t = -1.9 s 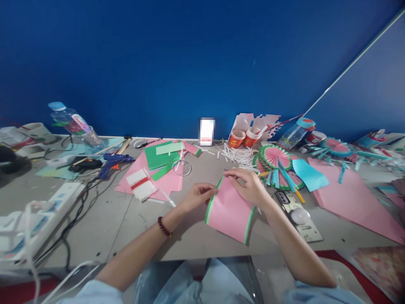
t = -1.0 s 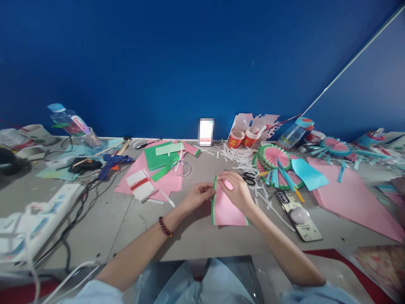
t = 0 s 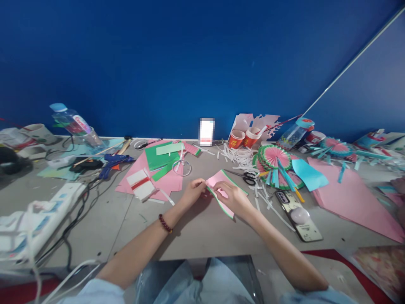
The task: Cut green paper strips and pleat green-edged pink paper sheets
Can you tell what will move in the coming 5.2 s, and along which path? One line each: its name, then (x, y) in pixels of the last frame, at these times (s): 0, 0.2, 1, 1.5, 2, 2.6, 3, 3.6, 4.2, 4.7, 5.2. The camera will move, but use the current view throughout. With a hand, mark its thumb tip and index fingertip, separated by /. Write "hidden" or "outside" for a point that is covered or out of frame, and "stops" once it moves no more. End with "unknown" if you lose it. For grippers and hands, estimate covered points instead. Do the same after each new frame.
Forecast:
green-edged pink paper sheet: (224, 189) (224, 189) (223, 190) (223, 191) (221, 191) (220, 191) (222, 200) (219, 208) stops
left hand: (210, 182)/(208, 190) (210, 182)/(208, 189) (210, 181)/(207, 185) (211, 181)/(211, 186) (209, 181)/(210, 188) (216, 190)/(216, 188) (214, 186)/(213, 191) stops
right hand: (218, 191)/(215, 193) (219, 193)/(215, 194) (223, 198)/(219, 199) (211, 202)/(208, 191) (211, 191)/(209, 193) (214, 186)/(211, 187) (215, 183)/(213, 183) (218, 179)/(219, 180) (218, 180)/(220, 182) (218, 180)/(223, 182) (219, 180)/(222, 175)

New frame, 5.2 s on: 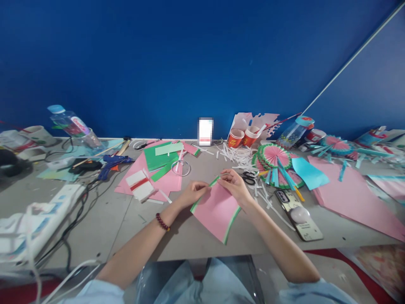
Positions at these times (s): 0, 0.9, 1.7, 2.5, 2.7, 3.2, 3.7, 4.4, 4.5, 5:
green-edged pink paper sheet: (217, 209) (217, 216) (218, 211) (216, 215) (215, 216) (215, 215) (217, 212) (221, 213) (221, 213) (216, 194)
left hand: (212, 188)/(207, 196) (217, 189)/(202, 195) (212, 197)/(217, 197) (210, 188)/(204, 197) (215, 189)/(203, 197) (214, 189)/(212, 194) (212, 191)/(207, 196) (208, 191)/(207, 193) (208, 191)/(206, 194) (197, 173)/(200, 173)
right hand: (218, 180)/(222, 174) (216, 184)/(217, 178) (220, 182)/(221, 176) (218, 183)/(219, 178) (216, 185)/(216, 180) (218, 183)/(218, 179) (220, 181)/(222, 177) (226, 181)/(227, 177) (228, 181)/(228, 176) (234, 177)/(233, 174)

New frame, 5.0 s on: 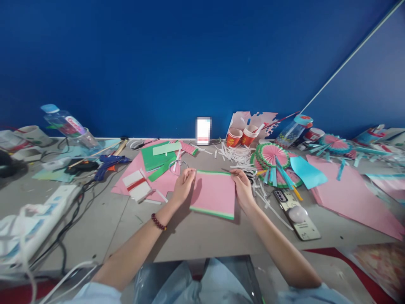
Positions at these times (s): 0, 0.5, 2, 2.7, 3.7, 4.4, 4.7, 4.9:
green-edged pink paper sheet: (213, 194) (206, 191) (204, 188) (202, 186) (206, 195) stops
light green paper piece: (165, 148) (165, 148) (165, 148) (166, 148) (204, 180) (197, 174) stops
black-handled scissors: (249, 177) (249, 177) (249, 177) (249, 177) (249, 177) (238, 179) stops
left hand: (195, 173)/(197, 173) (210, 195)/(211, 189) (214, 206)/(216, 193) (217, 207)/(218, 192) (205, 182)/(206, 179) (199, 175)/(191, 179) (199, 173)/(194, 178) (199, 173)/(196, 177)
right hand: (232, 177)/(231, 174) (224, 181)/(223, 184) (202, 185)/(194, 185) (175, 148)/(173, 150) (208, 192)/(206, 190) (243, 182)/(240, 178) (243, 184)/(243, 182) (243, 183)/(245, 183)

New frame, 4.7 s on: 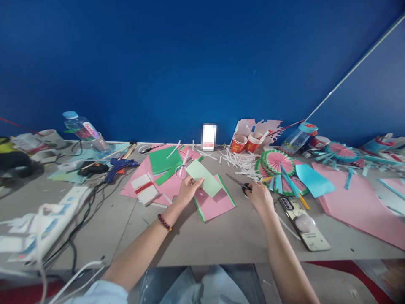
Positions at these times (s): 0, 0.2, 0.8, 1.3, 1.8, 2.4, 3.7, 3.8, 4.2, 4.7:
black-handled scissors: (244, 186) (244, 186) (237, 184) (227, 194) stops
right hand: (248, 190)/(248, 188) (249, 189)/(250, 189) (234, 182)/(235, 184) (225, 194)/(226, 198) stops

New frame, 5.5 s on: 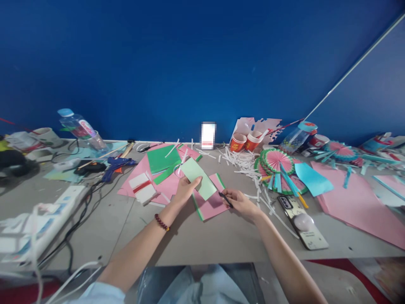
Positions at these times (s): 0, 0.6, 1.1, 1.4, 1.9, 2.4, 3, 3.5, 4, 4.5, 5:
light green paper piece: (198, 178) (199, 179) (201, 181) (202, 182) (202, 182) (202, 181) (201, 181) (201, 181) (203, 182) stops
left hand: (202, 177)/(201, 179) (203, 178)/(199, 184) (205, 181)/(203, 184) (205, 181)/(203, 186) (205, 181)/(203, 186) (205, 181)/(201, 187) (205, 181)/(201, 188) (205, 181)/(201, 187) (209, 183)/(203, 188) (208, 183)/(204, 187) (211, 185)/(204, 191)

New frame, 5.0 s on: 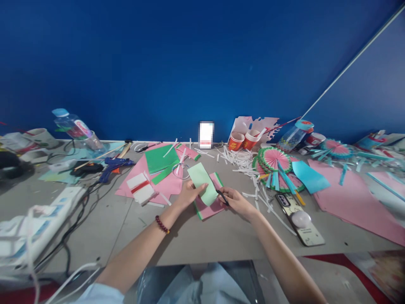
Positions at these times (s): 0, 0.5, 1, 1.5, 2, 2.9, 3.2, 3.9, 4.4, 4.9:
light green paper piece: (202, 183) (202, 183) (202, 183) (202, 183) (203, 184) (187, 172) (179, 164) (183, 168) stops
black-handled scissors: (220, 194) (220, 194) (220, 194) (220, 194) (220, 194) (221, 188) (220, 189) (217, 194) (236, 184) (236, 184)
left hand: (210, 184)/(203, 190) (209, 185)/(203, 190) (209, 184)/(201, 191) (209, 185)/(202, 191) (209, 187)/(203, 191) (187, 172)/(185, 176) (187, 166)/(187, 170) (206, 181)/(205, 184) (208, 187)/(210, 190) (213, 196)/(214, 198)
right hand: (217, 195)/(218, 198) (217, 195)/(218, 198) (217, 196)/(218, 198) (217, 195)/(218, 198) (216, 195)/(219, 198) (221, 191)/(222, 195) (221, 193)/(221, 197) (217, 198)/(219, 202) (236, 186)/(239, 188) (236, 187)/(239, 186)

